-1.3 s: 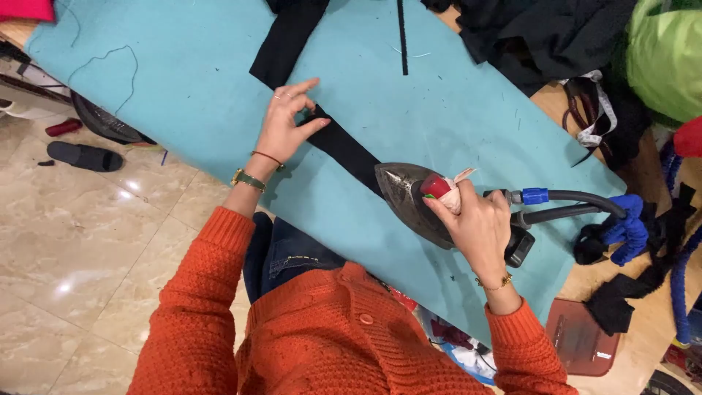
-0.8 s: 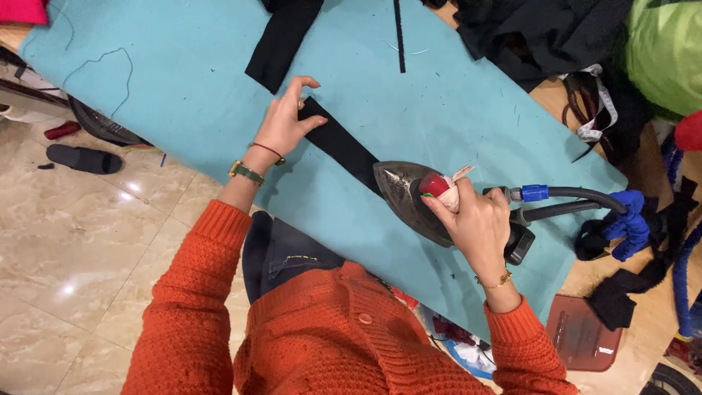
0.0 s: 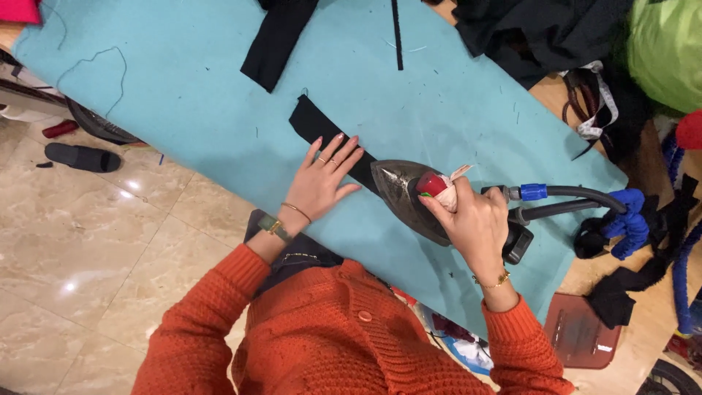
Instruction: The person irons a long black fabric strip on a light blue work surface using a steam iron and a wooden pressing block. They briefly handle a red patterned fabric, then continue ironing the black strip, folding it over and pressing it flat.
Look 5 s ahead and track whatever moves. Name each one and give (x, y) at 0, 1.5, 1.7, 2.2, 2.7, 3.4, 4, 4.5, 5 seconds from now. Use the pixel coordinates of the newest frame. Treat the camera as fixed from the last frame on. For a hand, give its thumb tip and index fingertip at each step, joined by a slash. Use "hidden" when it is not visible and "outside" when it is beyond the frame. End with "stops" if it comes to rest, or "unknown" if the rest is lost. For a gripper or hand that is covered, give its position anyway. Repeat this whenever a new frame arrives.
steam iron with red handle: (444, 205) (391, 163) (384, 158) (366, 147) (348, 128) (358, 128) (360, 128) (371, 153) (381, 162)
left hand: (363, 187)/(363, 149) (299, 126)/(288, 104) (299, 124)/(290, 109) (289, 114)/(282, 102) (265, 124)/(257, 108) (367, 242)/(371, 240) (376, 243)/(368, 244) (378, 245)/(380, 245) (366, 247)/(372, 243)
right hand: (421, 200)/(458, 195) (360, 144)/(396, 142) (351, 139)/(388, 136) (333, 126)/(370, 119) (309, 103)/(349, 89) (318, 105)/(362, 97) (321, 103)/(359, 97) (334, 135)/(363, 110) (542, 176)/(572, 154)

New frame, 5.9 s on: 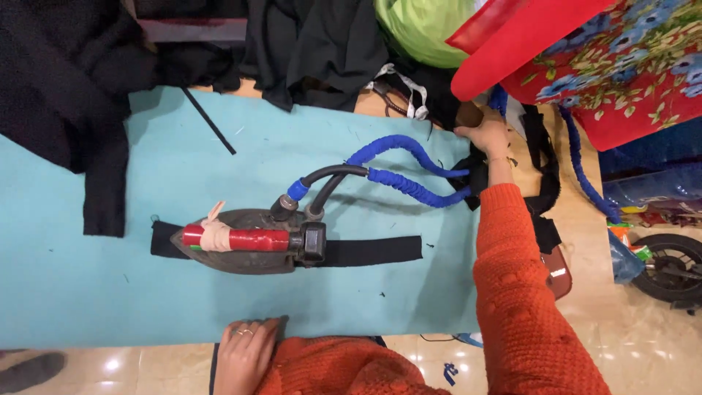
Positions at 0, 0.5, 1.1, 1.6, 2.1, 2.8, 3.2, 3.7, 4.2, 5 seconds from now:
wooden pressing block: (472, 115) (504, 122) (467, 294) (239, 327) (57, 256) (73, 231) (84, 214) stops
red floral patterned fabric: (587, 60) (587, 60) (587, 60) (587, 60) (587, 60) (587, 60) (587, 60) (587, 60) (611, 46) (598, 63)
left hand: (276, 329)/(276, 322) (280, 323)/(285, 315) (313, 348)/(320, 335) (260, 346)/(234, 299) (79, 269)/(18, 247) unknown
right hand: (454, 130)/(480, 104) (515, 144)/(547, 112) (485, 324)/(518, 333) (234, 361)/(248, 347) (208, 254)/(216, 216) (263, 218)/(277, 176) (499, 56)/(585, 57) (549, 84)/(542, 84) (496, 129)/(481, 122) (470, 148)/(473, 144)

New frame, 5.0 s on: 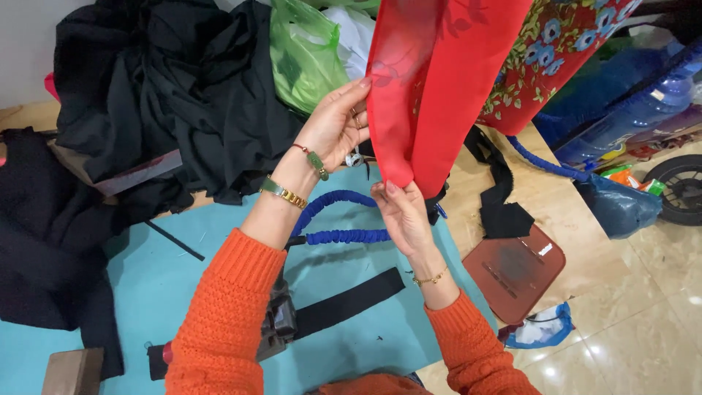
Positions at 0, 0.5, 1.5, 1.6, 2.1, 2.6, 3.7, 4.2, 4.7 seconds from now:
red floral patterned fabric: (472, 71) (467, 80) (456, 80) (457, 79) (467, 75) (489, 62) (499, 36) stops
left hand: (368, 85)/(378, 82) (360, 80)/(369, 78) (351, 73)/(361, 70) (352, 75)/(360, 71) (363, 88)/(374, 87) outside outside outside outside
right hand: (388, 184)/(389, 180) (389, 192)/(394, 170) (396, 195)/(390, 179) (396, 196)/(390, 179) (395, 202)/(391, 190) (392, 217)/(383, 205) stops

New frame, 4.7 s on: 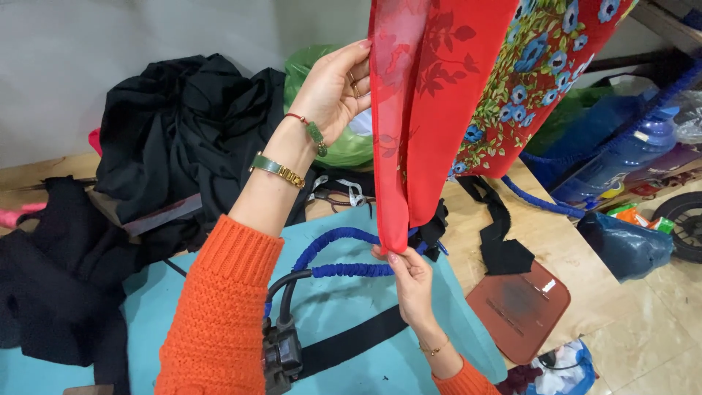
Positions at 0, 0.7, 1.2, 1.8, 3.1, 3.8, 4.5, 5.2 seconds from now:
red floral patterned fabric: (466, 95) (476, 86) (484, 71) (486, 57) (493, 43) (492, 47) (476, 72) (460, 64)
left hand: (370, 46)/(386, 46) outside outside outside outside outside (372, 25)/(373, 28) (362, 41)/(363, 42)
right hand: (391, 254)/(383, 243) (392, 264)/(384, 253) (393, 263)/(385, 253) (391, 264)/(384, 254) (388, 266)/(378, 257) (391, 273)/(382, 264) (401, 217)/(413, 201) (396, 101)/(400, 96)

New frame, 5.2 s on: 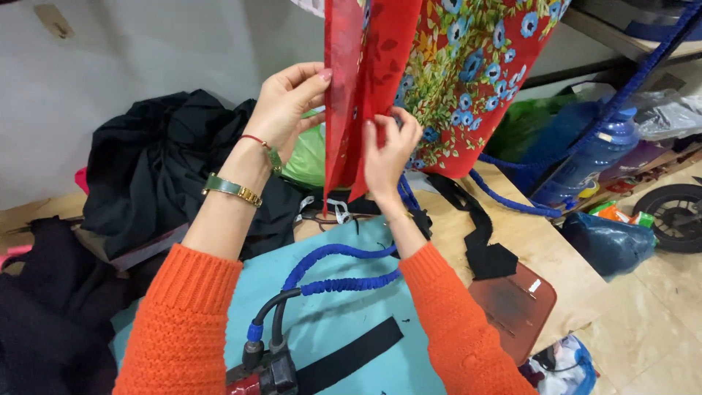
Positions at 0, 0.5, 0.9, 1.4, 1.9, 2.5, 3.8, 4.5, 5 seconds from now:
red floral patterned fabric: (422, 88) (439, 125) (446, 136) (448, 140) (449, 139) (452, 138) (432, 149) (420, 164) (414, 166)
left hand: (331, 74)/(332, 75) (375, 98)/(366, 88) (433, 139)/(431, 141) (429, 142)/(430, 143) (429, 159)/(428, 160) (434, 155)/(432, 158) (403, 127)/(403, 140) (377, 113)/(377, 125) (370, 113)/(373, 125)
right hand: (369, 124)/(373, 119) (424, 195)/(415, 196) (421, 215)/(417, 214) (422, 229)/(418, 228) (426, 234)/(423, 233) (426, 251)/(423, 249) (425, 289)/(418, 287) (418, 302)/(411, 303) (415, 300)/(408, 300)

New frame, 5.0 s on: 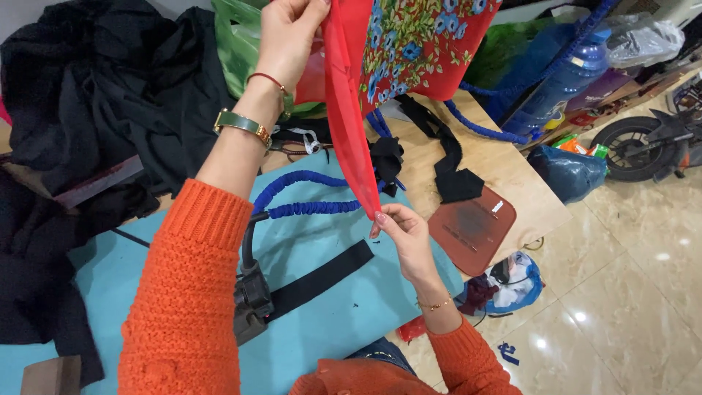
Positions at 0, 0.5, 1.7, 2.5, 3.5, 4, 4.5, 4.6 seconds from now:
steam iron with red handle: (244, 308) (244, 308) (164, 349) (156, 358) (290, 290) (315, 288) (361, 279) (355, 267)
long black fabric strip: (274, 302) (274, 302) (274, 302) (274, 302) (274, 302) (273, 309) (228, 323) (228, 323)
red floral patterned fabric: (373, 60) (363, 60) (151, 180) stops
left hand: (324, 1)/(329, 19) (314, 7)/(316, 15) outside (175, 385)/(149, 374) (157, 379)/(126, 378) (156, 351)/(138, 358) (201, 337)/(176, 321) (254, 329)/(235, 303)
right hand: (378, 214)/(371, 215) (374, 211)/(368, 212) (195, 349)/(174, 313) (143, 363)/(131, 332) (290, 315)/(275, 289) (318, 327)/(301, 297) (358, 307)/(345, 277) (353, 291)/(341, 263)

